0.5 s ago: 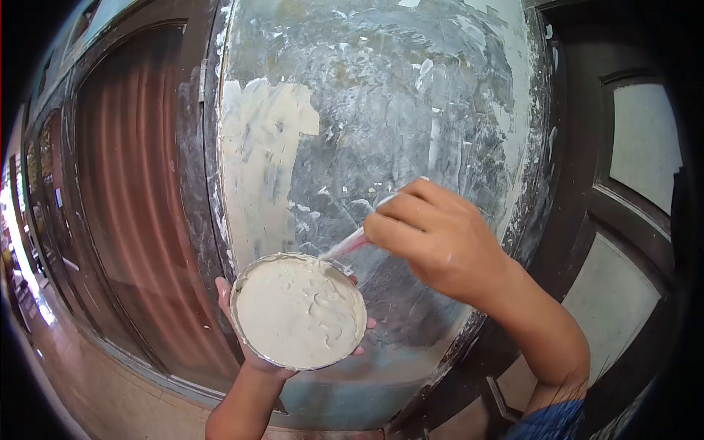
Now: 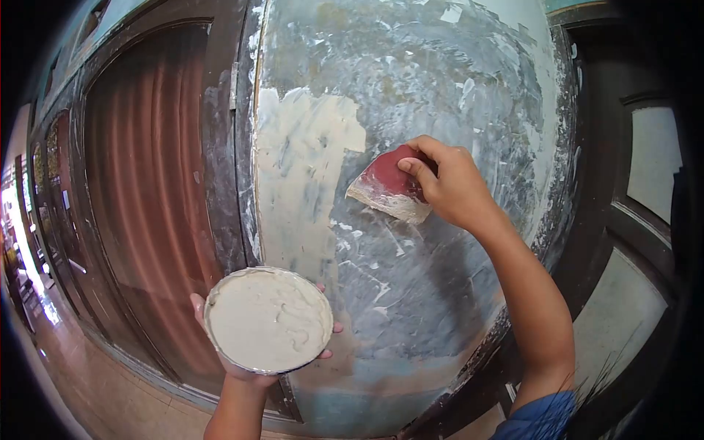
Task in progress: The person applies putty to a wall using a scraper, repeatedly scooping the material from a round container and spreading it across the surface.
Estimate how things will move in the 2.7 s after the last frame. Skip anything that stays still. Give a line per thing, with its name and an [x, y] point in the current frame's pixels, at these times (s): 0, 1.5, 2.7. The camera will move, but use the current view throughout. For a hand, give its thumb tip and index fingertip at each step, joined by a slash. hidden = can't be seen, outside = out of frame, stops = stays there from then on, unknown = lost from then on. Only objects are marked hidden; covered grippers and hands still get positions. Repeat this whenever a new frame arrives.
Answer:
round container of putty: [268, 320] [227, 323] [218, 322]
red putty scraper: [391, 185] [361, 203] [366, 197]
left hand: [193, 292]/[279, 264] [163, 300]/[235, 273] [157, 301]/[229, 275]
right hand: [401, 161]/[405, 157] [365, 181]/[368, 172] [366, 175]/[382, 173]

